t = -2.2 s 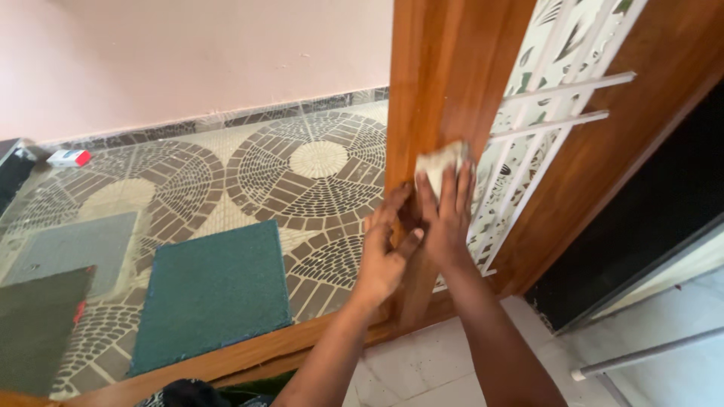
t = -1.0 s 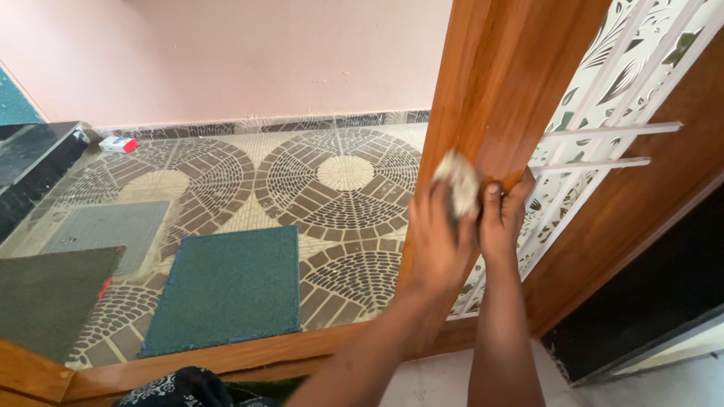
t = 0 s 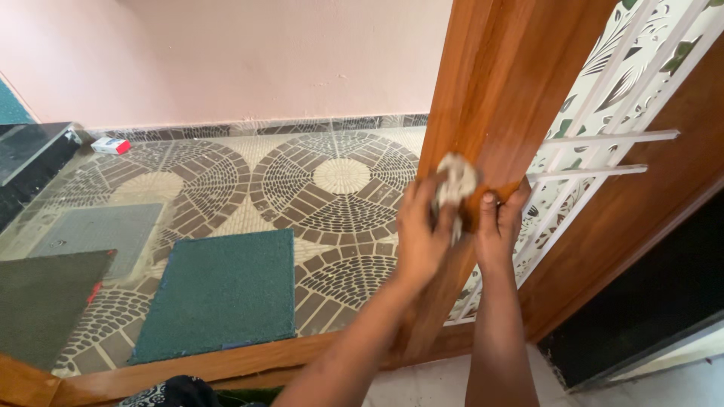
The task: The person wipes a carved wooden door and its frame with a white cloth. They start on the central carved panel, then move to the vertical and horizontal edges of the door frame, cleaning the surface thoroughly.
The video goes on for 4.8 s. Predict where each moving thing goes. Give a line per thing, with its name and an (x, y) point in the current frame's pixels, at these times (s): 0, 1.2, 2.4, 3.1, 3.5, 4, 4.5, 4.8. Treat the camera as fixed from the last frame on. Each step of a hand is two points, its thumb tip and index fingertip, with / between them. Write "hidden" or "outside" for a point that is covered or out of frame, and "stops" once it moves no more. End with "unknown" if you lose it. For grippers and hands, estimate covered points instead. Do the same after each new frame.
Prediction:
white cloth: (455, 187) (453, 96) (429, 200) (462, 217) (427, 281) (433, 268) (491, 181) (525, 3)
left hand: (444, 212)/(439, 183) (446, 133)/(434, 110) (454, 219)/(425, 200) (462, 250)/(444, 227) (433, 286)/(419, 263) (443, 279)/(425, 246) (485, 198)/(487, 165) (520, 65)/(558, 11)
right hand: (490, 193)/(519, 167) (468, 213)/(523, 190) (478, 216)/(515, 201) (484, 222)/(508, 205) (481, 221)/(505, 201) (486, 226)/(498, 204) (543, 191)/(556, 152) (550, 121)/(536, 97)

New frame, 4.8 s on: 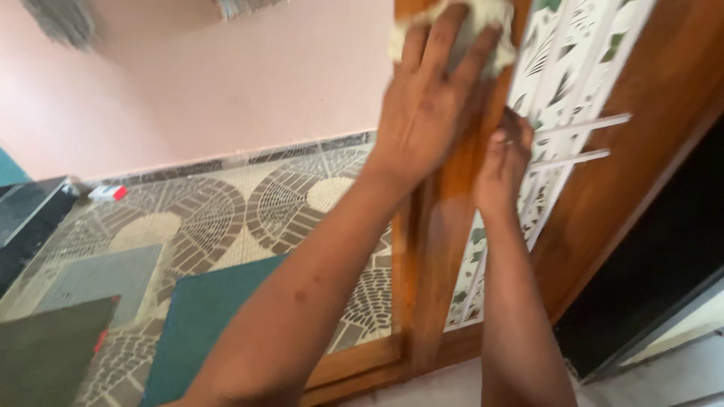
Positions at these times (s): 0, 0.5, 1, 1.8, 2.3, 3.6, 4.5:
white cloth: (458, 32) (505, 20) (493, 84) (469, 4) (437, 210) (400, 267) hidden
left hand: (463, 85)/(487, 36) (492, 82)/(536, 41) (479, 124)/(504, 103) (447, 72)/(464, 13) (436, 227)/(433, 201) (389, 273)/(394, 250) (407, 309)/(407, 270)
right hand: (502, 133)/(493, 109) (515, 139)/(498, 128) (540, 119)/(515, 105) (490, 145)/(508, 119) (497, 151)/(518, 127) (435, 276)/(435, 273) (423, 315)/(430, 312)

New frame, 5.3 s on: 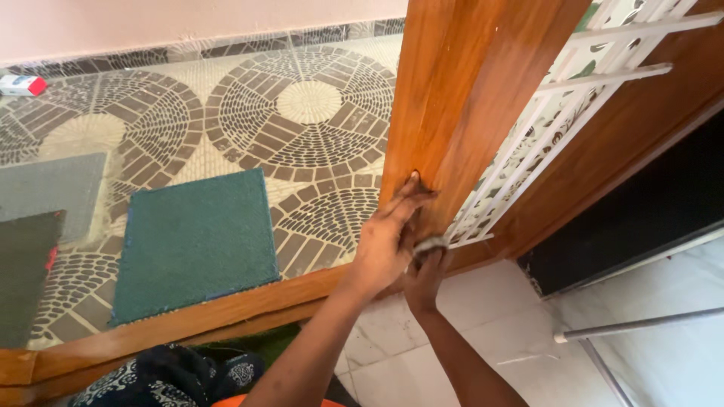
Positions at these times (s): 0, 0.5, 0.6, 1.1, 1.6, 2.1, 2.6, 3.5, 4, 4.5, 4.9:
white cloth: (429, 246) hidden hidden hidden (391, 207) (422, 115) (401, 204) (484, 44) (461, 86) (435, 161) (462, 172)
left hand: (400, 227)/(428, 196) (400, 226)/(412, 189) (400, 228)/(413, 189) (392, 228)/(403, 189) (391, 226)/(387, 196) (423, 134)/(415, 108) (409, 204)/(406, 196) (472, 96)/(472, 24) (455, 114)/(452, 67) (437, 175)/(430, 133) (457, 196)/(463, 148)
right hand: (411, 260)/(428, 242) (391, 277)/(388, 260) (391, 275)/(389, 257) (384, 282)/(381, 268) (400, 213)/(401, 187) (456, 162)/(531, 133) (460, 154)/(537, 138) (498, 165)/(532, 143) (493, 158)/(528, 139) (493, 162)/(527, 142) (495, 160)/(522, 139)

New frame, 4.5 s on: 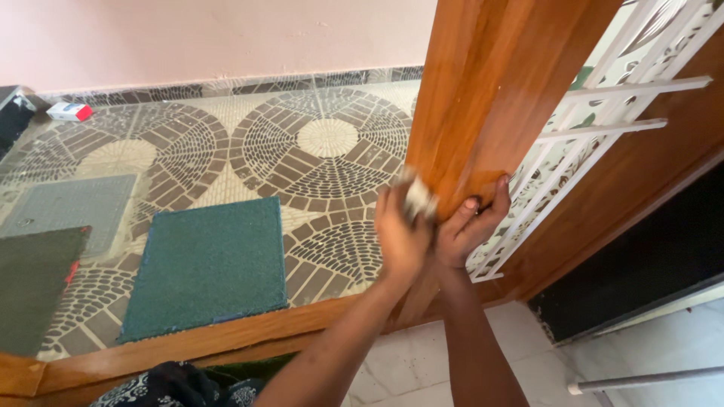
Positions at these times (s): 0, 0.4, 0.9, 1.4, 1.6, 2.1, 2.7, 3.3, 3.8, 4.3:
white cloth: (417, 198) (437, 208) (462, 146) (474, 133) (433, 218) (443, 190) (447, 191) (436, 213) (442, 83) (420, 139)
left hand: (420, 210)/(412, 172) (434, 231)/(437, 186) (440, 185)/(455, 135) (455, 179)/(466, 119) (430, 232)/(438, 187) (435, 219)/(446, 172) (437, 224)/(444, 170) (430, 236)/(437, 199) (435, 116)/(426, 63) (415, 150)/(410, 123)
right hand: (472, 201)/(505, 184) (476, 199)/(502, 181) (478, 205)/(503, 190) (481, 207)/(494, 190) (478, 207)/(499, 194) (493, 203)/(488, 188) (491, 208)/(494, 192) (487, 208)/(499, 195) (457, 220)/(497, 204) (443, 220)/(494, 205)

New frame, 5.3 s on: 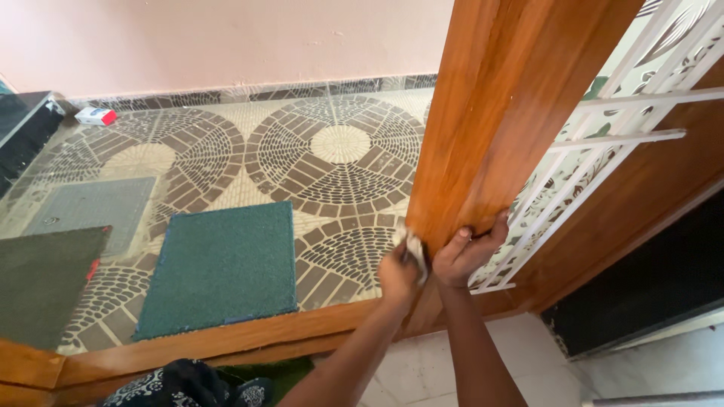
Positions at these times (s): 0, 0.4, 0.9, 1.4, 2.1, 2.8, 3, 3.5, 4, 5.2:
white cloth: (412, 249) (435, 183) (467, 118) (472, 140) (492, 132) (469, 213) (460, 220) (489, 197) (503, 176) outside
left hand: (414, 245)/(409, 218) (429, 208)/(426, 175) (450, 167)/(462, 126) (457, 187)/(475, 145) (473, 175)/(487, 130) (467, 227)/(460, 196) (454, 238)/(455, 218) (491, 254)/(516, 207) (505, 206)/(498, 159) (466, 188)/(428, 141)
right hand: (465, 229)/(506, 215) (470, 231)/(507, 217) (474, 232)/(508, 217) (477, 230)/(506, 215) (481, 230)/(508, 215) (467, 238)/(491, 227) (472, 251)/(486, 249) (514, 252)/(525, 228) (466, 194)/(501, 167) outside

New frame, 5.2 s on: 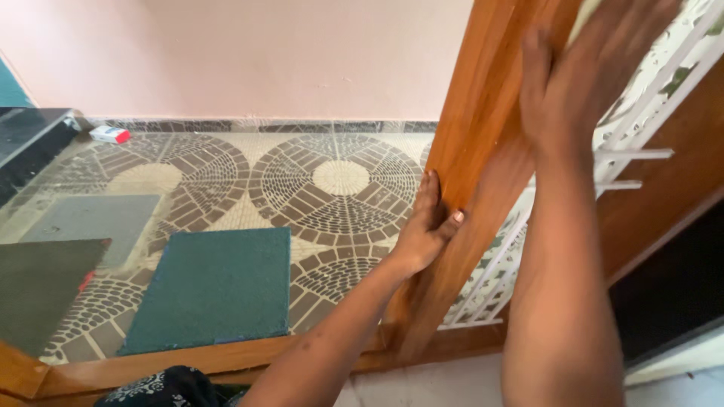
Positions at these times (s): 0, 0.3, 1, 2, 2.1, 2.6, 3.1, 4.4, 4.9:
white cloth: (586, 17) (525, 147) (447, 315) (383, 342) (390, 358) (287, 366) (392, 368) (390, 384) (397, 377)
left hand: (461, 213)/(429, 171) (432, 235)/(417, 198) (359, 317)/(357, 294) (338, 305)/(337, 283) (328, 306)/(326, 284) (328, 302)/(326, 284) (324, 300)/(323, 284) (320, 311)/(322, 294) (319, 315)/(323, 297)
right hand: (538, 44)/outside (479, 75)/(521, 32) (419, 321)/(421, 305) (374, 360)/(376, 354) (376, 362)/(376, 345) (281, 380)/(277, 374) (389, 383)/(381, 355) (387, 406)/(390, 383) (388, 383)/(396, 369)

